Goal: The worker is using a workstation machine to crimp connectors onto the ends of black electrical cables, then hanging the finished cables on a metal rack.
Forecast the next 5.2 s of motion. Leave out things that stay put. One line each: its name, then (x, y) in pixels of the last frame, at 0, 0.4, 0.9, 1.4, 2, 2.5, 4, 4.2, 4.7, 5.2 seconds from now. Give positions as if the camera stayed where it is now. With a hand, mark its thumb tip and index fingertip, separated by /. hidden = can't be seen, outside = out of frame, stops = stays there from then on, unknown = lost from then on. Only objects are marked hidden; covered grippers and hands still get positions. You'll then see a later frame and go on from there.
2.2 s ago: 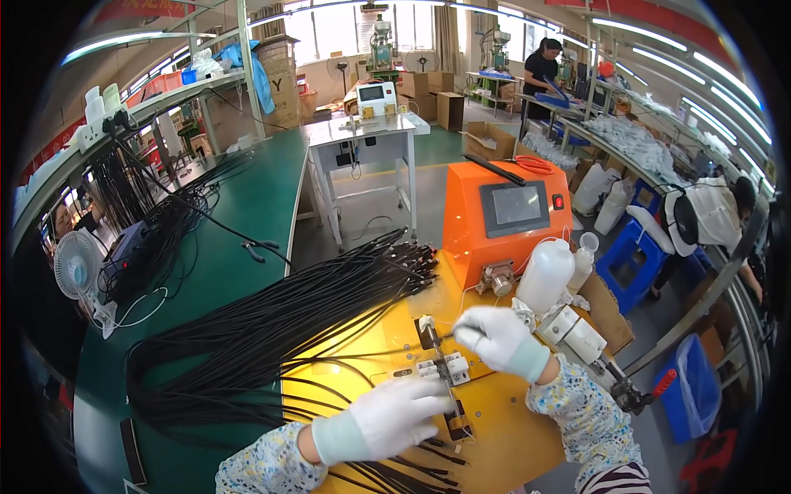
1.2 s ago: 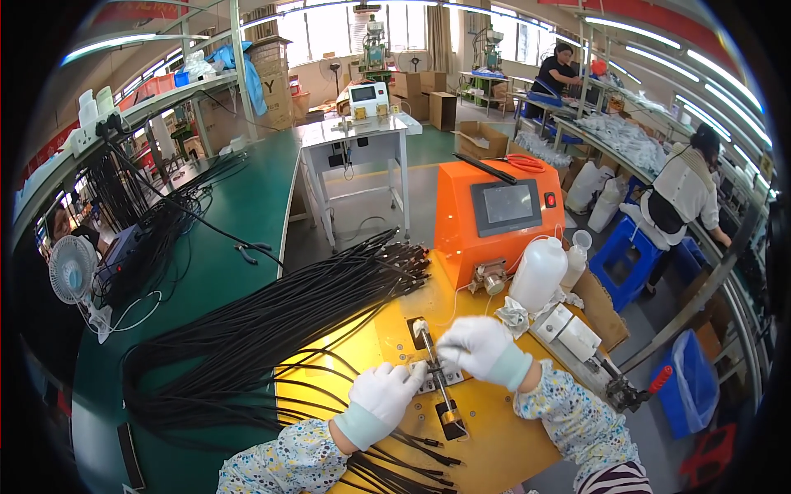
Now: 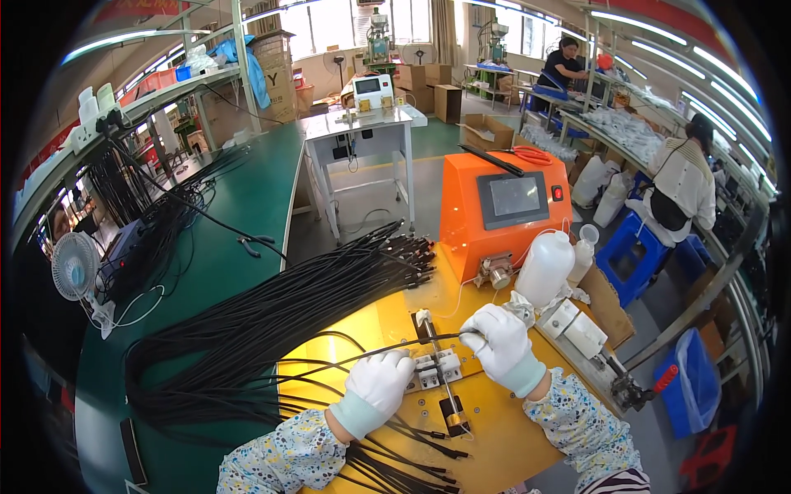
black cable with connector: (352, 358) (319, 351) (322, 353) (317, 349) hidden hidden hidden hidden hidden hidden
black cable with connector: hidden hidden hidden hidden (329, 346) (323, 360) (316, 364) (316, 379) hidden hidden
black cable with connector: hidden hidden hidden hidden hidden hidden (346, 353) (348, 348) (321, 361) (320, 360)
left hand: (409, 375)/(413, 360) (412, 385)/(426, 368) (411, 385)/(429, 362) (407, 383)/(423, 360) (422, 390)/(430, 371) (425, 385)/(431, 368) (410, 375)/(417, 354) (416, 388)/(424, 369) (428, 395)/(433, 382) (422, 383)/(425, 372)
right hand: (461, 344)/(468, 338) (452, 364)/(453, 357) (390, 284)/(389, 279) (387, 267)/(383, 261) (451, 348)/(447, 341) (446, 377)/(447, 368) (463, 331)/(465, 321) (463, 340)/(469, 329) (445, 388)/(449, 379) (446, 377)/(449, 370)

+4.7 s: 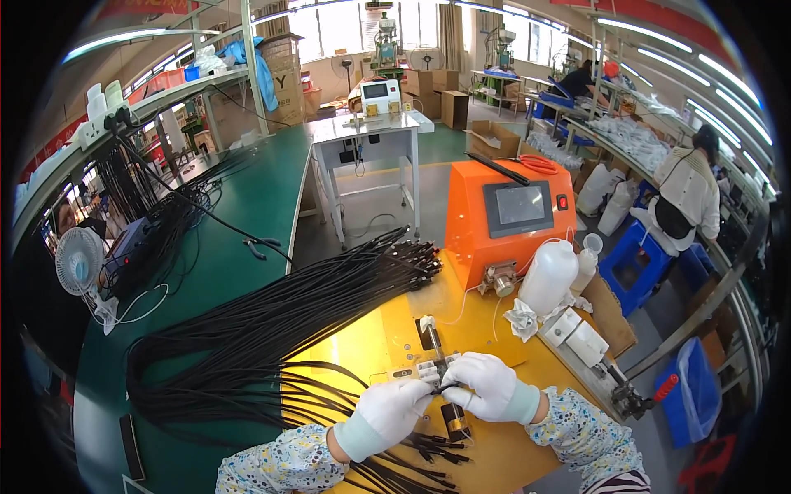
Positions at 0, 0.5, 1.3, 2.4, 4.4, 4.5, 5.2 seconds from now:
black cable with connector: hidden hidden hidden hidden (353, 324) (355, 322) (350, 352)
left hand: (429, 401)/(435, 388) (424, 389)/(426, 378) (412, 389)/(429, 367) (417, 392)/(428, 376) unknown
right hand: (446, 394)/(451, 385) (448, 383)/(451, 376) (413, 294)/(411, 291) (446, 361)/(451, 353) (422, 295)/(425, 296) (425, 293)/(427, 294) (468, 344)/(471, 336)

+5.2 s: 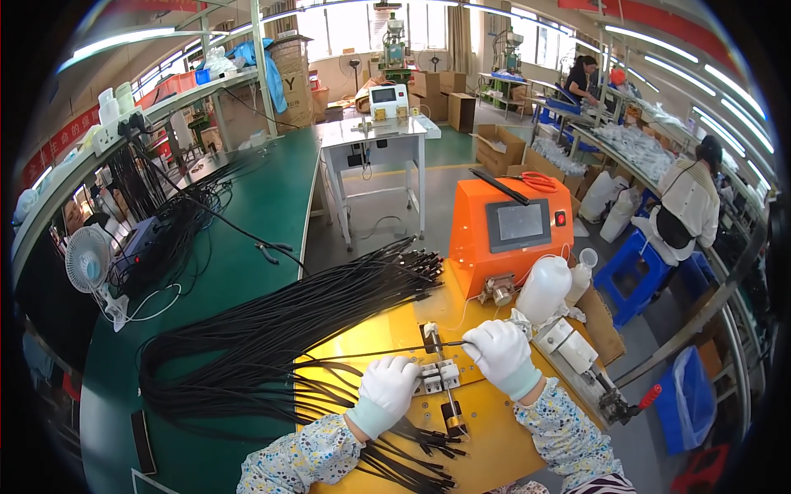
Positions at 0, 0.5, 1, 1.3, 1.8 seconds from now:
black cable with connector: (358, 354) (332, 366) (332, 366) (334, 357) (333, 358)
left hand: (415, 381)/(421, 364) (426, 393)/(425, 383) (416, 380)/(419, 373) (413, 385)/(427, 370) (410, 388)/(429, 372)
right hand: (467, 350)/(469, 342) (448, 381)/(446, 379) (443, 379)/(441, 377) (446, 372)/(448, 367) (404, 308)/(404, 303)

